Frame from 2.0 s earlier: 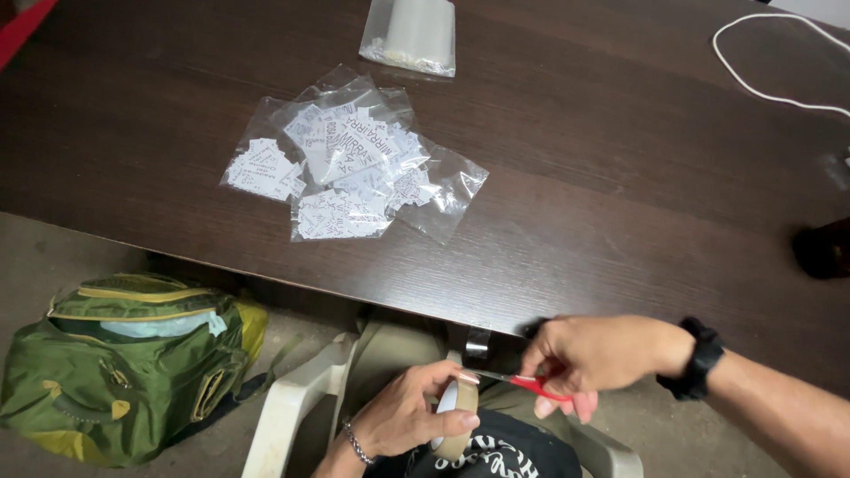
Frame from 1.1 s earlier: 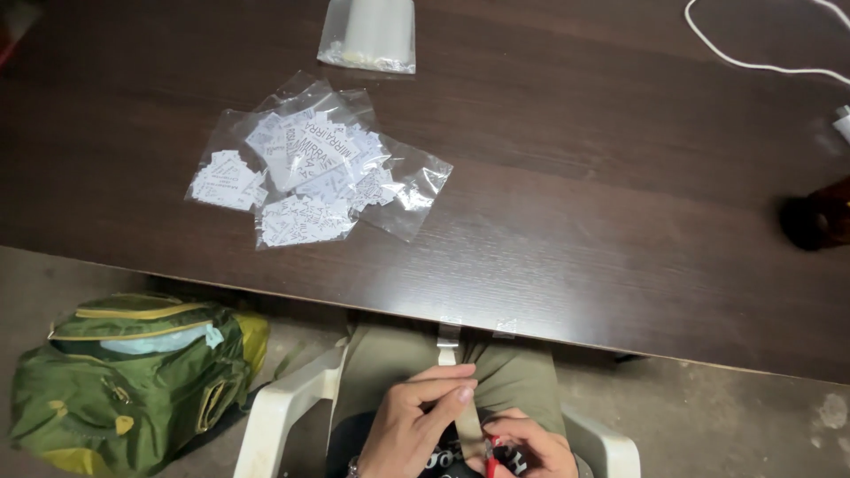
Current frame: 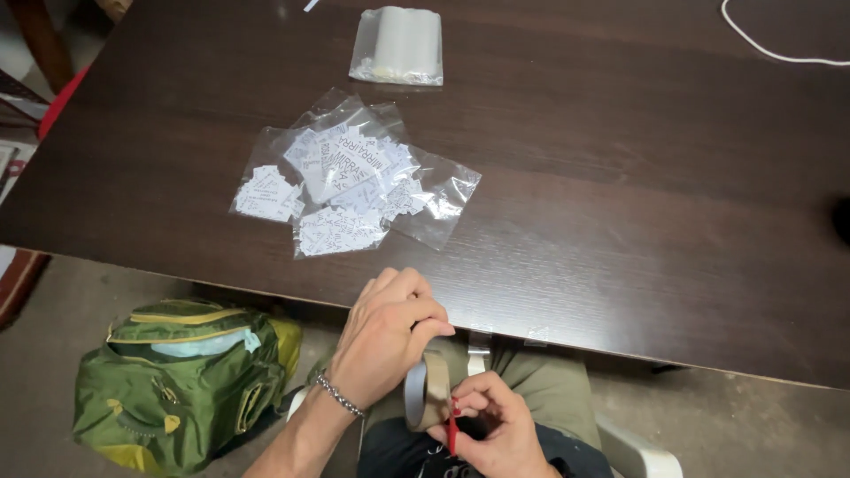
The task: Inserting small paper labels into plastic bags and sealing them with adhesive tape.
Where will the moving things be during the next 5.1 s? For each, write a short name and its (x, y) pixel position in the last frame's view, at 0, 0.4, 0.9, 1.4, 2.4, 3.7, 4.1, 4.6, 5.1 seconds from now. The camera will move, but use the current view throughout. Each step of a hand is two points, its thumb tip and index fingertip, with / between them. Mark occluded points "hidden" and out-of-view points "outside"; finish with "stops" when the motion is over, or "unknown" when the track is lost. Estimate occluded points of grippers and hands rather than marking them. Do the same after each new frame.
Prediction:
roll of clear adhesive tape: (428, 392) (426, 389) (430, 383) (427, 409) (419, 435) (552, 413) (551, 404) (559, 425) (571, 441)
red-handled scissors: (452, 425) (449, 415) (456, 414) (534, 394) (500, 393) (585, 425) (579, 419) (585, 451) (661, 425)
left hand: (450, 319)/(438, 336) (452, 299)/(438, 266) (439, 404)/(439, 343) (433, 401)/(444, 374) (423, 434)/(443, 393) (599, 343)/(585, 358) (587, 313)/(562, 298) (593, 448)/(574, 383) (590, 440)/(584, 400)
right hand: (431, 434)/(455, 405) (427, 425)/(452, 402) (435, 430)/(456, 404) (534, 434)/(554, 426) (514, 436)/(523, 415) (553, 443)/(565, 406) (547, 435)/(565, 406) (564, 462)/(568, 423) (671, 468)/(695, 447)

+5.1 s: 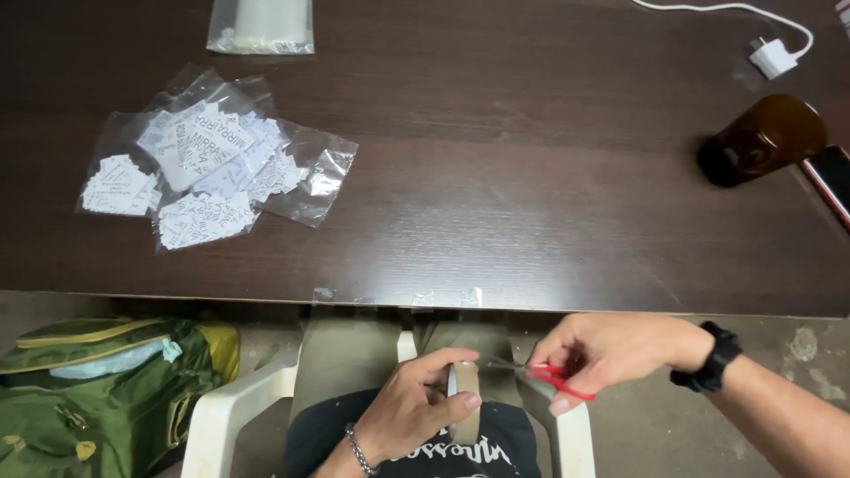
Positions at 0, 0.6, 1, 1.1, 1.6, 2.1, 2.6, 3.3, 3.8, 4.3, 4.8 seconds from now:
roll of clear adhesive tape: (464, 402) (459, 412) (458, 414) (458, 413) (458, 415) (495, 398) (532, 394) (502, 378) (507, 395) (509, 405) (519, 416)
red-handled scissors: (541, 374) (543, 345) (520, 333) (520, 332) (513, 334) (545, 418) (562, 443) (535, 414) (622, 412) (572, 361) (630, 409)
left hand: (475, 399)/(481, 361) (466, 393)/(485, 371) (465, 394)/(486, 373) (465, 395)/(486, 373) (462, 390)/(486, 375) (509, 402)/(512, 356) (531, 328)/(523, 338) (524, 396)/(489, 334) (524, 392)/(515, 363) (524, 399)/(518, 370) (537, 425)/(532, 380)
right hand: (548, 413)/(571, 390) (551, 384)/(574, 375) (528, 368)/(547, 361) (532, 367)/(549, 363) (524, 366)/(545, 359) (538, 460)/(523, 412) (512, 435)/(527, 434) (500, 424)/(511, 402) (600, 454)/(578, 414) (580, 413)/(613, 370) (634, 454)/(601, 410)

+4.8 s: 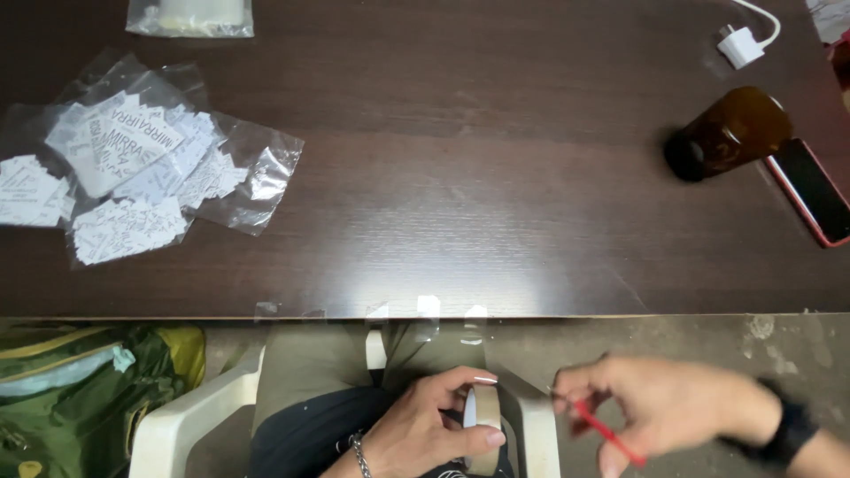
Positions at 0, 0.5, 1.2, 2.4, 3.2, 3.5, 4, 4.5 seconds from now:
roll of clear adhesive tape: (481, 426) (547, 446) (517, 388) (517, 398) (526, 415) (576, 423) (602, 435) (558, 376)
red-handled scissors: (591, 421) (567, 458) (546, 390) (617, 395) (611, 412) (598, 471) (632, 471) (602, 388)
left hand: (498, 438)/(496, 386) (556, 398)/(557, 409) (544, 312)/(515, 320) (537, 405)/(527, 367) (548, 439)/(536, 382) (599, 434)/(592, 384) (608, 363)/(593, 382) (573, 302)/(559, 292)
right hand: (593, 473)/(563, 420) (548, 462)/(536, 468) (511, 408)/(522, 373) (609, 451)/(620, 414) (591, 470)/(565, 420) (550, 466)/(553, 455) (575, 465)/(582, 445) (554, 396)/(556, 384)

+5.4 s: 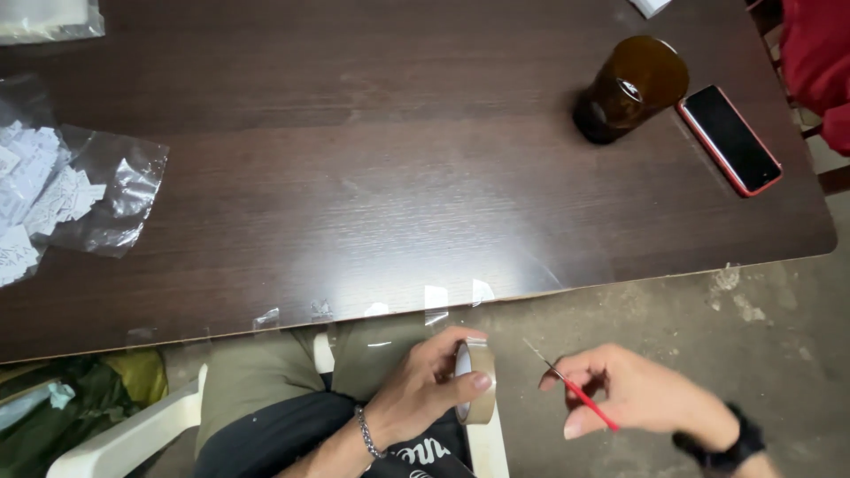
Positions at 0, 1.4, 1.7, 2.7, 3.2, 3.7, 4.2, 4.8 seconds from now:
roll of clear adhesive tape: (475, 381) outside (117, 477) (163, 434) (103, 473) (100, 470) (106, 471) (74, 456)
red-handled scissors: (572, 386) outside outside (163, 431) (111, 445) (56, 432) (28, 409) outside
left hand: (486, 381)/(489, 346) (266, 431)/(283, 429) (75, 423)/(83, 420) (39, 445)/(47, 374) (56, 459)/(119, 422) (52, 454)/(109, 424) (60, 443)/(114, 420) (16, 406)/(64, 401)
right hand: (554, 437)/(566, 401) outside outside (140, 459)/(155, 458) outside/(196, 462) outside/(175, 443) (95, 450)/(146, 428) outside

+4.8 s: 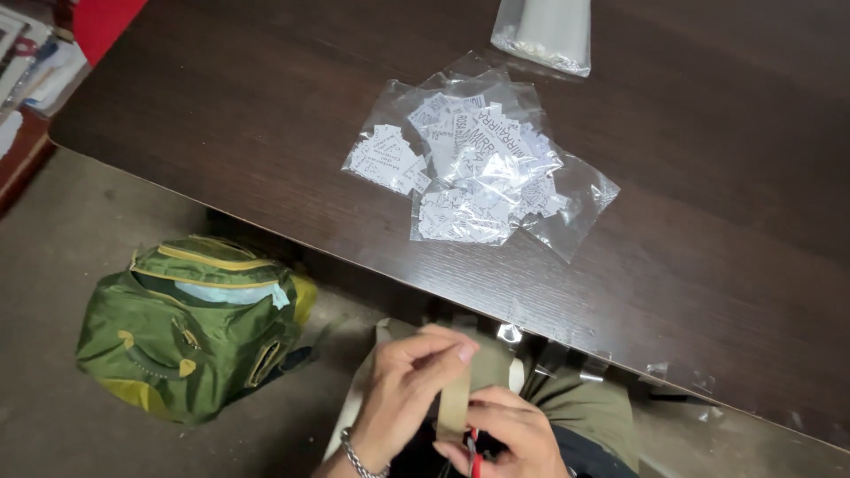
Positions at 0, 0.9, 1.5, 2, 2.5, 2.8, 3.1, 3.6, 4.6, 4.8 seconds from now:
roll of clear adhesive tape: (453, 402) (453, 343) (470, 323) stops
red-handled scissors: (474, 457) (485, 420) (392, 298) (317, 199) (316, 137) stops
small clear bag of paper labels: (570, 207) (570, 207) (570, 207) (570, 207) (571, 185) (782, 56) (775, 247) (720, 322) (681, 419) (680, 426)
left hand: (469, 350)/(480, 358) (476, 295)/(429, 321) (548, 448)/(564, 412) (347, 218)/(317, 221) (403, 201)/(360, 146) (506, 186)/(502, 143) (765, 222)/(734, 116) (773, 303)/(730, 195) (498, 365)/(507, 369) (476, 342)/(483, 357)
right hand: (438, 445)/(445, 420) (459, 417)/(466, 389) (531, 458)/(548, 474) (620, 473)/(597, 437) (587, 297)/(592, 212) (834, 117)/(804, 115) outside outside/(835, 266) (754, 427)/(746, 413) (741, 432)/(737, 427)

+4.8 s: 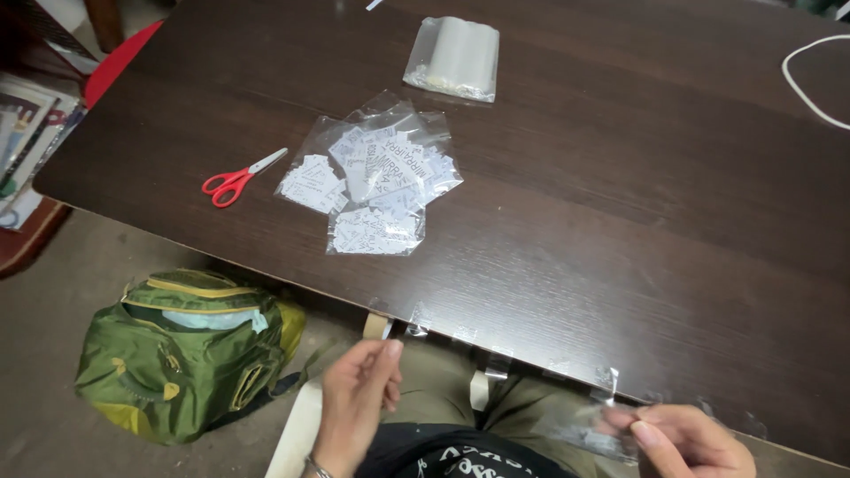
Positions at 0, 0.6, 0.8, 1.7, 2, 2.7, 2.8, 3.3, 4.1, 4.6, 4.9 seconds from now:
small clear bag of paper labels: (590, 425) (517, 267) (522, 263) (522, 263) (522, 263) (522, 263) (522, 263) (522, 263) (526, 264) (515, 269) (514, 269)
short strip of clear tape: (417, 321) (421, 356) (415, 344) (406, 322) (409, 321) (435, 306) (467, 311) (488, 331) (527, 248) (530, 221) (529, 222)
left hand: (394, 351)/(406, 366) (406, 346)/(412, 357) (408, 349)/(413, 352) (396, 327)/(400, 330) (405, 325)/(406, 291) (412, 314)/(397, 306) (431, 338)/(421, 330) (482, 342)/(488, 334) (520, 251)/(503, 267) (528, 219)/(507, 214) (527, 221)/(506, 208)
right hand: (633, 425)/(628, 420) (550, 239)/(563, 216) (551, 275)/(581, 230) (421, 331)/(420, 332) (423, 331)/(419, 329) (462, 312)/(460, 305) (487, 312)/(489, 312) (486, 354)/(491, 352) (552, 296)/(549, 258) (535, 297)/(533, 278) (535, 296)/(534, 274)

